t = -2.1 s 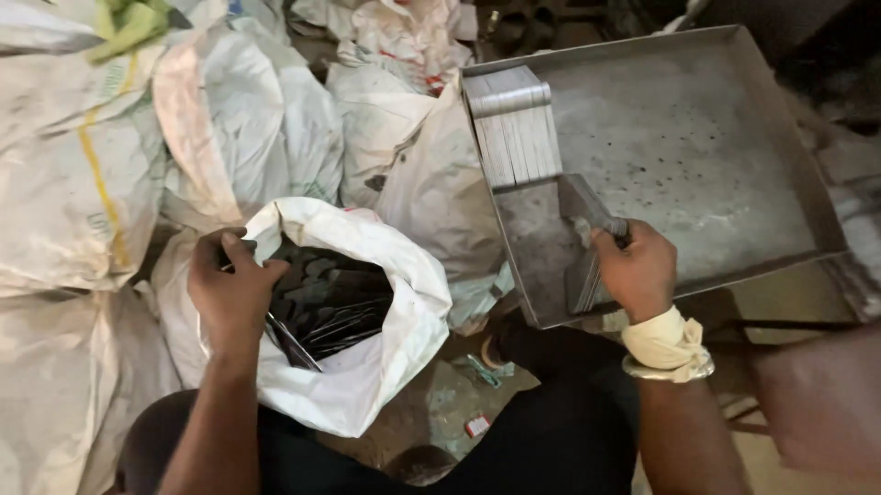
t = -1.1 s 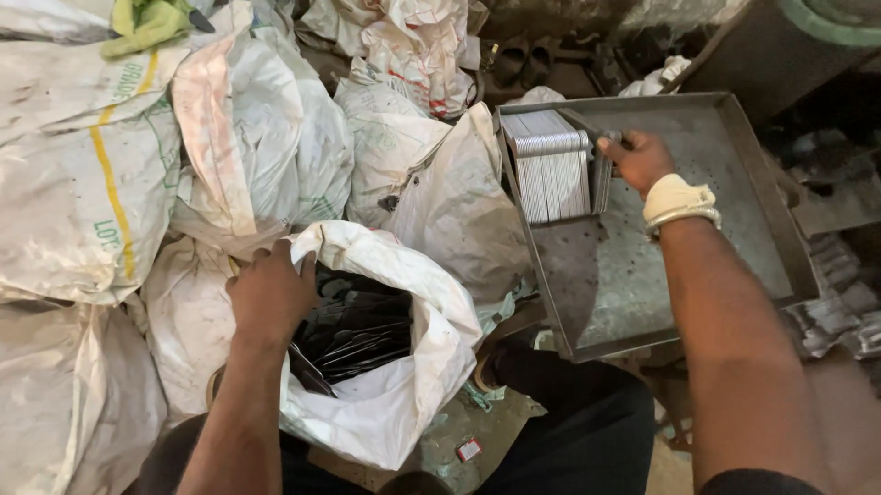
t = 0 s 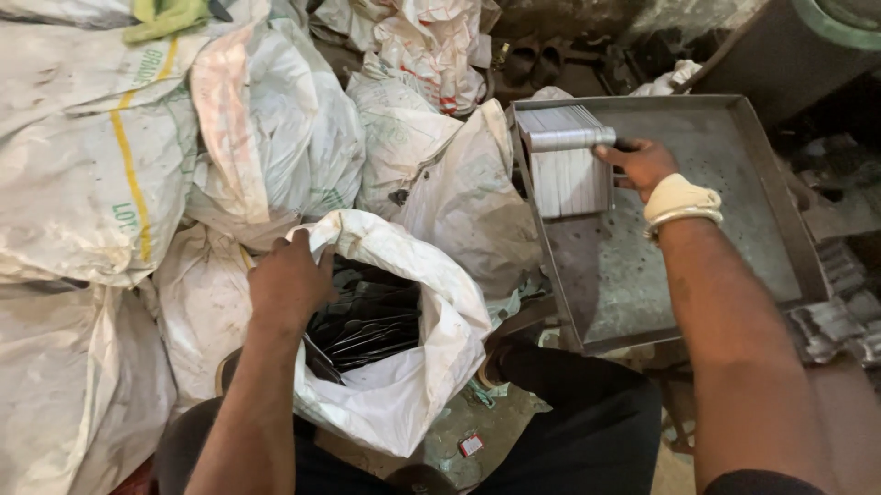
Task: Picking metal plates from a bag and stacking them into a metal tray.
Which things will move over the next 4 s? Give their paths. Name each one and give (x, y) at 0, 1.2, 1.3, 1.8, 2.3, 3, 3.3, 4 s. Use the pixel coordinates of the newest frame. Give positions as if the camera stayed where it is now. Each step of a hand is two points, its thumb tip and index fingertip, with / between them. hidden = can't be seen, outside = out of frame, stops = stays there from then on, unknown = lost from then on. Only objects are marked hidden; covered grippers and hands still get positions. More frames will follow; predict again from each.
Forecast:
white woven bag of metal plates: (383, 330) (382, 323) (383, 326) (379, 299) (362, 298) (341, 306) (345, 303) (348, 302)
left hand: (330, 251)/(302, 242) (330, 249)/(303, 244) (329, 249)/(304, 244) (320, 243)/(296, 238) (311, 237)/(304, 243) (325, 244)/(316, 249) stops
right hand: (601, 147)/(607, 143) (623, 112)/(625, 128) (631, 105)/(622, 127) (610, 236)/(595, 247) (426, 380)/(417, 367) (422, 290)/(419, 277) (378, 315)/(372, 294) (405, 311)/(381, 304)

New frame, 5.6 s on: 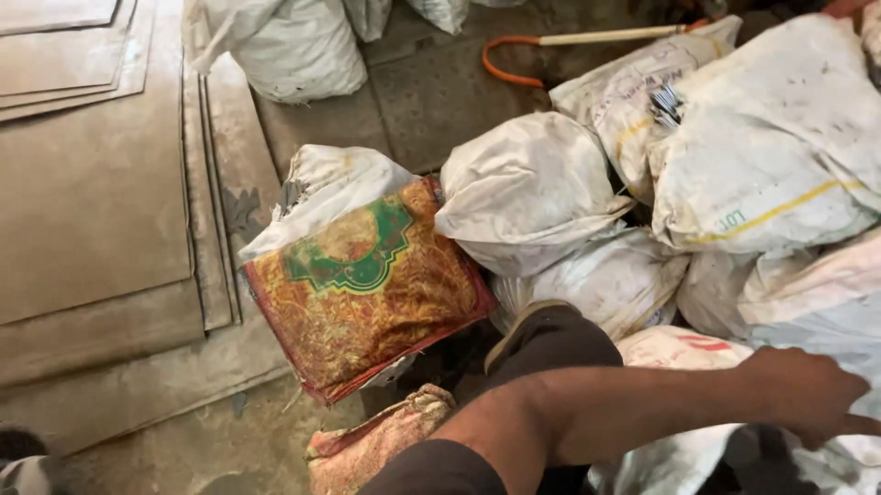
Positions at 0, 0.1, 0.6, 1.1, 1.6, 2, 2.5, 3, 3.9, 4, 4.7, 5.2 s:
white woven bag of metal plates: (716, 419) (731, 427) (730, 447) (807, 485) stops
left hand: (879, 442)/(841, 419) outside/(865, 403) outside/(854, 402) (764, 459)/(769, 444) outside outside outside outside outside outside outside outside

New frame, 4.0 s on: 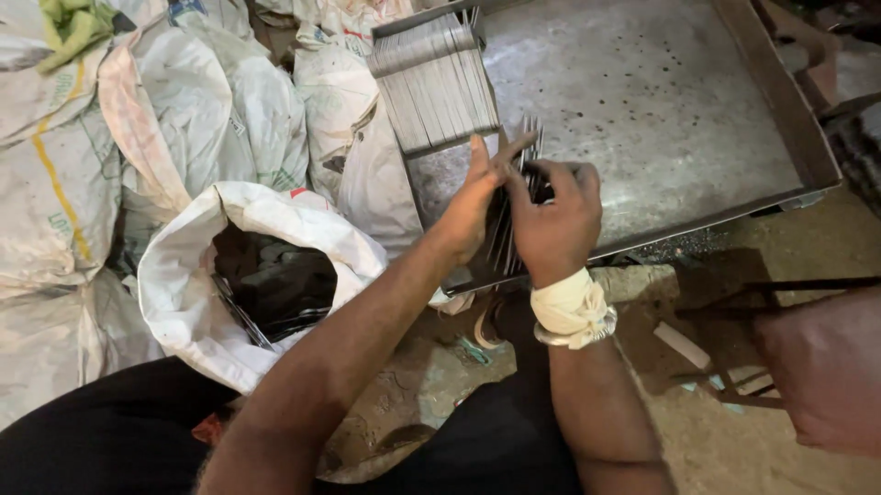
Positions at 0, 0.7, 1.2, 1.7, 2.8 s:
left hand: (490, 151)/(525, 133) (496, 163)/(518, 130) (509, 181)/(530, 147) (513, 177)/(533, 155) (508, 186)/(521, 161)
right hand: (515, 170)/(535, 162) (609, 165)/(611, 179) (519, 224)/(543, 163) (523, 207)/(535, 162) (509, 208)/(523, 172)

